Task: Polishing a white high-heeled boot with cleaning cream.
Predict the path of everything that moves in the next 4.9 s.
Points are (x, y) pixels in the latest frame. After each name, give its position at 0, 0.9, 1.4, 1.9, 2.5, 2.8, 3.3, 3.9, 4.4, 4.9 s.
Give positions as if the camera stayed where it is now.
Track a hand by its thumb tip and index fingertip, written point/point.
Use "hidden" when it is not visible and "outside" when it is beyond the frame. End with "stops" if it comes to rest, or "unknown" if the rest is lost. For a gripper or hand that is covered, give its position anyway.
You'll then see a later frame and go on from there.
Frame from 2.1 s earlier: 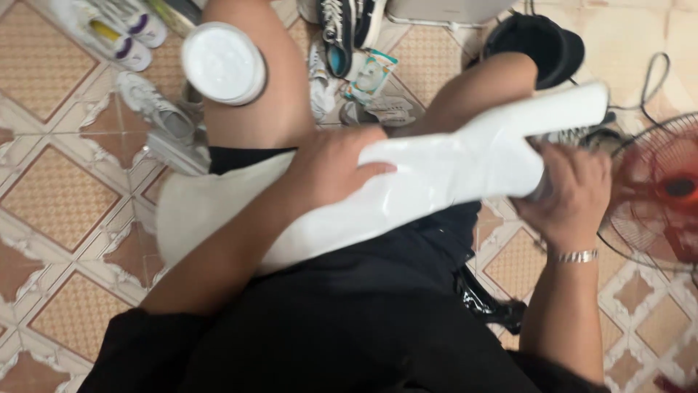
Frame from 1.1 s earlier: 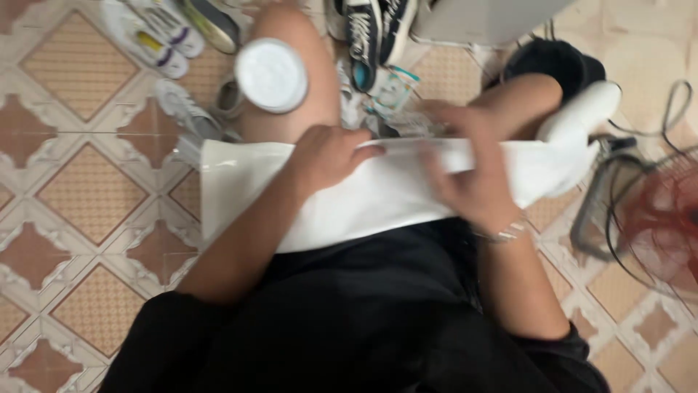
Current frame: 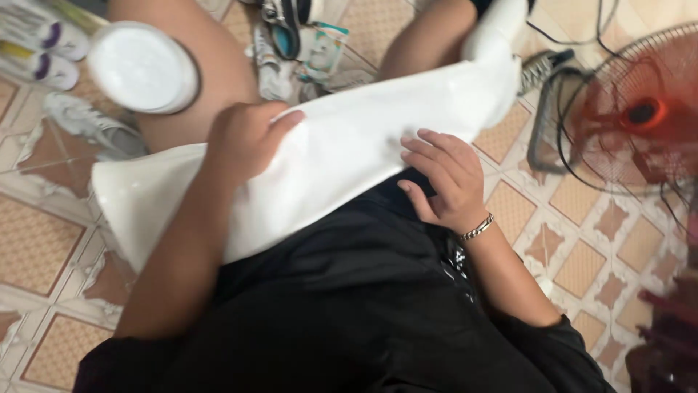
white high-heeled tall boot: (327, 153) (337, 161) (338, 156) (337, 160) (334, 156) (336, 152) (336, 156) (338, 153) (330, 151) (323, 167)
left hand: (303, 120)/(290, 125) (340, 110)/(319, 125) (327, 111)/(310, 126) (326, 115)/(310, 130) (325, 111)/(309, 127) (329, 111)/(310, 126) (324, 110)/(305, 126) stops
right hand: (400, 176)/(406, 154) (416, 162)/(423, 120) (407, 154)/(413, 110) (409, 136)/(424, 88) (399, 129)/(401, 88) (413, 179)/(394, 169) (374, 168)/(375, 112) (409, 123)/(432, 73) (390, 190)/(368, 164) (354, 178)/(337, 144)

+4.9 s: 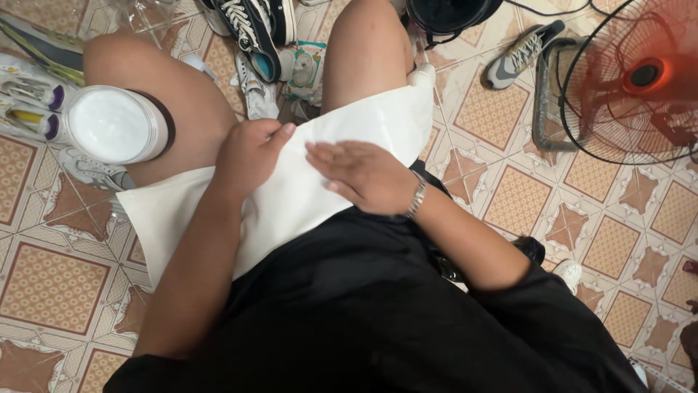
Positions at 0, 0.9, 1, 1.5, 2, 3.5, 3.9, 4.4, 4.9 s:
white high-heeled tall boot: (300, 180) (295, 176) (297, 174) (297, 172) (296, 171) (292, 180) (272, 198) (260, 194) (248, 197)
left hand: (291, 124)/(280, 141) (290, 125)/(281, 139) (288, 122)/(279, 137) (289, 120)/(280, 134) (290, 119)/(280, 134) (285, 118)/(279, 134) (231, 188)/(232, 172) (122, 208)/(122, 205) (114, 198)/(135, 204)
right hand: (330, 187)/(309, 156) (357, 171)/(331, 153) (343, 154)/(322, 124) (361, 173)/(340, 157) (355, 166)/(343, 142) (313, 171)/(294, 141) (302, 143)/(286, 121) (139, 184)/(5, 134) (148, 200)/(64, 141)

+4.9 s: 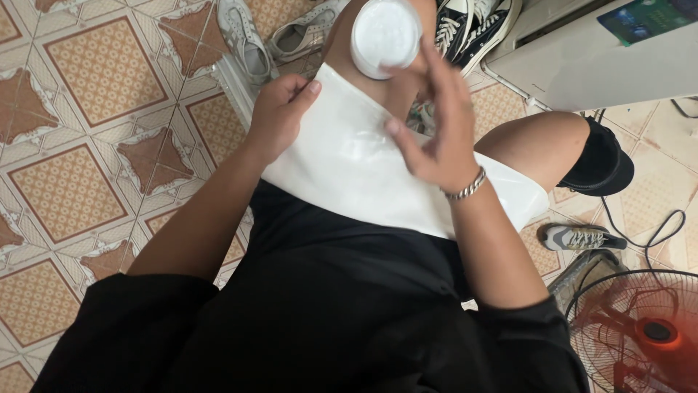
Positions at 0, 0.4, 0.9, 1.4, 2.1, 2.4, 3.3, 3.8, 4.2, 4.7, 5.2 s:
white high-heeled tall boot: (393, 175) (395, 172) (403, 181) (401, 177) (408, 177) (415, 176) (413, 172) (412, 175) (404, 173) (393, 169) (392, 168)
left hand: (318, 84)/(315, 100) (317, 82)/(313, 100) (317, 83)/(314, 97) (318, 86)/(313, 102) (319, 83)/(316, 93) (320, 83)/(317, 94) (321, 84)/(318, 97) (321, 85)/(319, 95) (321, 84)/(320, 95) (310, 85)/(312, 101) (303, 88)/(310, 99)
right hand: (385, 120)/(430, 45) (370, 185)/(367, 131) (374, 110)/(433, 22) (423, 176)/(434, 126) (434, 214)/(417, 202) (414, 232)/(386, 202) (418, 226)/(401, 192) (383, 224)/(365, 179) (383, 185)/(390, 131) (359, 176)/(354, 127) (334, 169)/(343, 106)

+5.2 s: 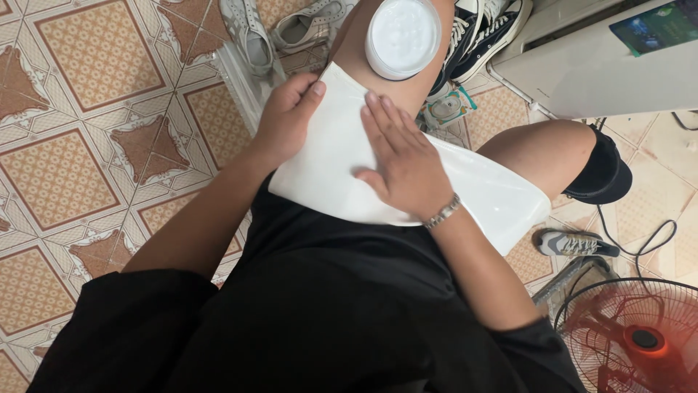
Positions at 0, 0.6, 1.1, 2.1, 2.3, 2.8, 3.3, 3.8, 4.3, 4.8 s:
left hand: (323, 86)/(327, 98) (321, 86)/(336, 98) (313, 79)/(331, 104) (320, 89)/(329, 109) (322, 88)/(332, 108) (325, 95)/(335, 108) (333, 94)/(337, 99) (332, 93)/(337, 95) stops
right hand: (350, 172)/(365, 108) (341, 167)/(343, 105) (358, 173)/(350, 121) (309, 206)/(290, 194) (298, 197)/(281, 166) (292, 230)/(275, 227) (296, 217)/(278, 188) (357, 224)/(330, 192) (328, 226)/(304, 204) (418, 250)/(398, 242)

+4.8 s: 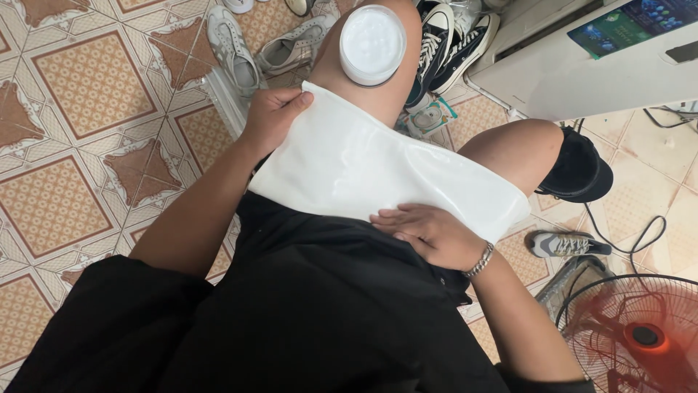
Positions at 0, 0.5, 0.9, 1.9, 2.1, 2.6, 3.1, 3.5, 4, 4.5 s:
left hand: (310, 99)/(316, 98) (304, 96)/(310, 100) (307, 97)/(312, 101) (304, 101)/(310, 102) (299, 106)/(305, 102) (308, 89)/(307, 89) (311, 84)/(314, 83) stops
right hand: (399, 237)/(380, 232) (311, 232)/(285, 212) (349, 233)/(324, 207) (368, 126)/(404, 83) (357, 105)/(388, 49) (384, 175)/(382, 163) (337, 216)/(311, 184) (381, 241)/(359, 210) (345, 220)/(324, 187) (337, 196)/(338, 147)

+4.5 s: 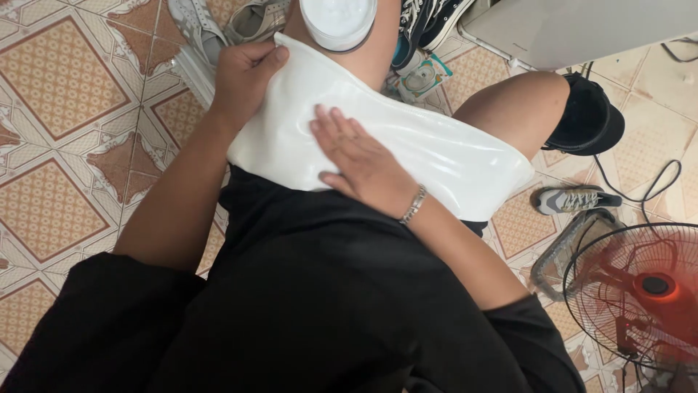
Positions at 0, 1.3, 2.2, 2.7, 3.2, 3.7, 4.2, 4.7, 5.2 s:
white high-heeled tall boot: (373, 142) (397, 149) (380, 144) (398, 145) (406, 157) (403, 162) (413, 156) (406, 156) (443, 179)
left hand: (284, 54)/(288, 58) (292, 56)/(292, 61) (281, 57)/(284, 68) (296, 61)/(298, 66) (301, 66)/(297, 85) (295, 78)/(294, 81) (300, 68)/(298, 73) (309, 121)/(308, 103) (319, 167)/(345, 125)
right hand: (324, 178)/(318, 124) (371, 216)/(352, 187) (303, 178)/(282, 130) (407, 209)/(397, 178) (536, 195)/(565, 168) (558, 186)/(557, 176) (505, 195)/(535, 182) (513, 203)/(539, 166) (586, 209)/(613, 198)

